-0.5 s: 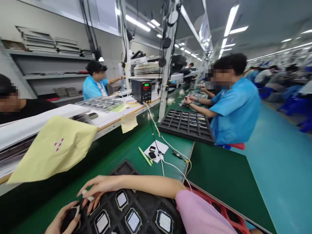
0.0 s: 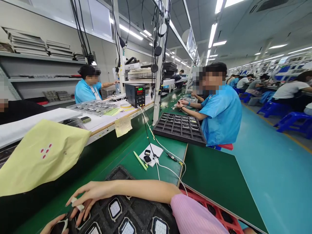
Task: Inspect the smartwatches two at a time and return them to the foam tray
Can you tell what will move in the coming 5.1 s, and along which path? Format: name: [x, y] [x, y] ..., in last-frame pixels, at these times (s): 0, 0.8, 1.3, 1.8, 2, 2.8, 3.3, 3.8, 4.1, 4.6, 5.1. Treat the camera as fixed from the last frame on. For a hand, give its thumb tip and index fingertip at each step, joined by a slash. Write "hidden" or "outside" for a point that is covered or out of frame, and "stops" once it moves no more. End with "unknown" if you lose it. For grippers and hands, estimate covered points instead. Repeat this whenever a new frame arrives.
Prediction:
silver square smartwatch: [59, 216] [60, 198] [53, 196] [54, 208] [50, 216] [43, 232] [41, 232] [41, 231] outside outside outside
silver square smartwatch: [77, 206] [95, 170] [87, 167] [74, 189] [69, 193] [63, 204] [63, 205] [62, 209] [61, 208] [71, 204] [66, 207]
right hand: [76, 207]/[68, 208] [89, 166]/[88, 169] [86, 163]/[82, 165] [76, 182]/[66, 182] [74, 188]/[62, 187] [69, 197]/[57, 195] [67, 199]/[57, 197] [67, 203]/[55, 200] [66, 200]/[55, 198] [69, 196]/[63, 195] [70, 204]/[59, 199]

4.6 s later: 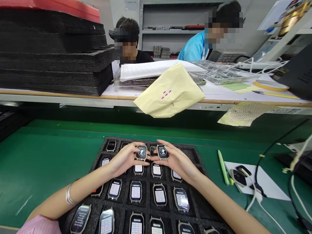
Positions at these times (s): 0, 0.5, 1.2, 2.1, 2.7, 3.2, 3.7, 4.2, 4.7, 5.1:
silver square smartwatch: [141, 153] [143, 152] [143, 151] [121, 134] [136, 152] [137, 157] [139, 157] [139, 156] [137, 153] [137, 151]
silver square smartwatch: [162, 151] [161, 151] [178, 153] [187, 155] stops
silver square smartwatch: [155, 152] [155, 152] [155, 152] [154, 147] [159, 144] [159, 156] [156, 158] [157, 159] [158, 157] [155, 154]
left hand: [140, 148]/[146, 144] [143, 155]/[146, 144] [144, 156]/[145, 144] [129, 138]/[130, 126] [142, 156]/[143, 140] [142, 161]/[146, 148] [144, 162]/[148, 150] [144, 162]/[148, 149] [143, 158]/[146, 147] [145, 155]/[145, 144]
right hand: [165, 146]/[158, 139] [164, 152]/[157, 141] [174, 159]/[171, 145] [148, 147]/[150, 146] [159, 144]/[154, 132] [162, 156]/[152, 144] [160, 159]/[150, 146] [159, 159]/[149, 147] [160, 158]/[151, 147] [158, 153]/[149, 142]

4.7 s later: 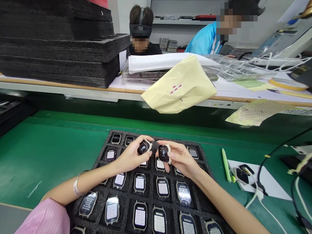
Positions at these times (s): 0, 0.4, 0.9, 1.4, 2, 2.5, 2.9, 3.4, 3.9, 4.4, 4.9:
right hand: [168, 153]/[158, 143] [165, 149]/[156, 138] [162, 149]/[156, 136] [162, 149]/[158, 135] [162, 154]/[155, 139] [161, 155]/[153, 141] [162, 153]/[154, 139] [164, 150]/[156, 138] [165, 148]/[157, 139] [164, 152]/[159, 136] [165, 148]/[159, 134]

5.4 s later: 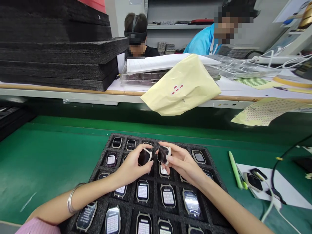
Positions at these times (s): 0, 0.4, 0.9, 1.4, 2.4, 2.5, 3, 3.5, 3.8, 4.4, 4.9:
silver square smartwatch: [144, 157] [145, 159] [145, 159] [144, 158] [145, 155] [145, 155] [142, 153] [142, 156] [143, 158] [142, 159] [139, 164]
silver square smartwatch: [163, 155] [163, 160] [162, 160] [162, 160] [163, 157] [162, 157] [160, 153] [160, 158] [163, 162] [161, 160] [164, 167]
left hand: [151, 162]/[153, 148] [150, 163]/[154, 151] [150, 165]/[154, 153] [150, 163]/[153, 152] [144, 157]/[150, 145] [144, 158]/[150, 146] [149, 159]/[149, 145] [149, 161]/[151, 148] [149, 162]/[151, 148] [147, 164]/[152, 153] [149, 168]/[148, 157]
right hand: [166, 156]/[159, 142] [165, 162]/[157, 148] [164, 161]/[156, 147] [164, 162]/[155, 148] [163, 158]/[157, 141] [163, 157]/[157, 142] [164, 154]/[158, 140] [163, 161]/[157, 147] [165, 163]/[158, 149] [166, 163]/[157, 149] [171, 177]/[156, 157]

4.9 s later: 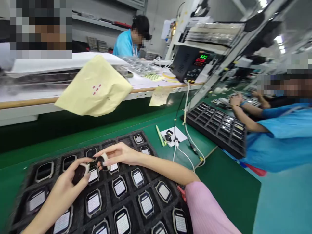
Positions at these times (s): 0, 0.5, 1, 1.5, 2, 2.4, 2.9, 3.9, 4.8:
silver square smartwatch: [80, 173] [81, 174] [83, 168] [85, 160] [87, 162] [87, 162] [79, 156] [74, 160] [78, 169]
silver square smartwatch: [101, 161] [105, 161] [102, 159] [104, 150] [104, 153] [105, 152] [106, 143] hidden hidden
silver square smartwatch: [92, 153] [92, 153] [92, 153] hidden hidden hidden hidden [98, 149] [98, 154]
left hand: [92, 170]/[91, 159] [95, 171]/[92, 161] [89, 168]/[94, 156] [83, 162]/[89, 148] [86, 165]/[91, 150] [87, 165]/[91, 150] [83, 157]/[82, 145] [83, 162]/[77, 145] [85, 169]/[83, 150]
right hand: [107, 166]/[94, 156] [107, 166]/[95, 155] [105, 160]/[96, 151] [105, 147]/[98, 141] [105, 151]/[98, 141] [103, 157]/[98, 142] [109, 148]/[102, 136] [85, 147]/[90, 140] [99, 153]/[90, 146]

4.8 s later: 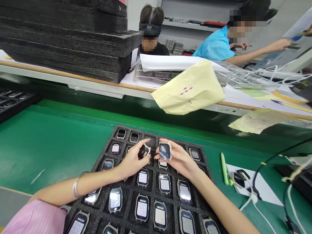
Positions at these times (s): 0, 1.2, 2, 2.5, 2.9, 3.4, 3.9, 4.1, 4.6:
silver square smartwatch: [144, 151] [144, 151] [144, 150] [146, 147] [145, 145] [144, 146] [143, 151] stops
left hand: [149, 155]/[151, 140] [147, 155]/[152, 144] [148, 155]/[152, 144] [149, 152]/[151, 139] [146, 149]/[150, 138] [146, 151]/[150, 139] [146, 155]/[151, 145] stops
right hand: [170, 151]/[159, 140] [165, 152]/[158, 141] [166, 154]/[159, 143] [168, 145]/[158, 139] [167, 146]/[158, 140] [167, 146]/[157, 141] [164, 156]/[159, 146] [164, 155]/[157, 143] [166, 153]/[159, 144]

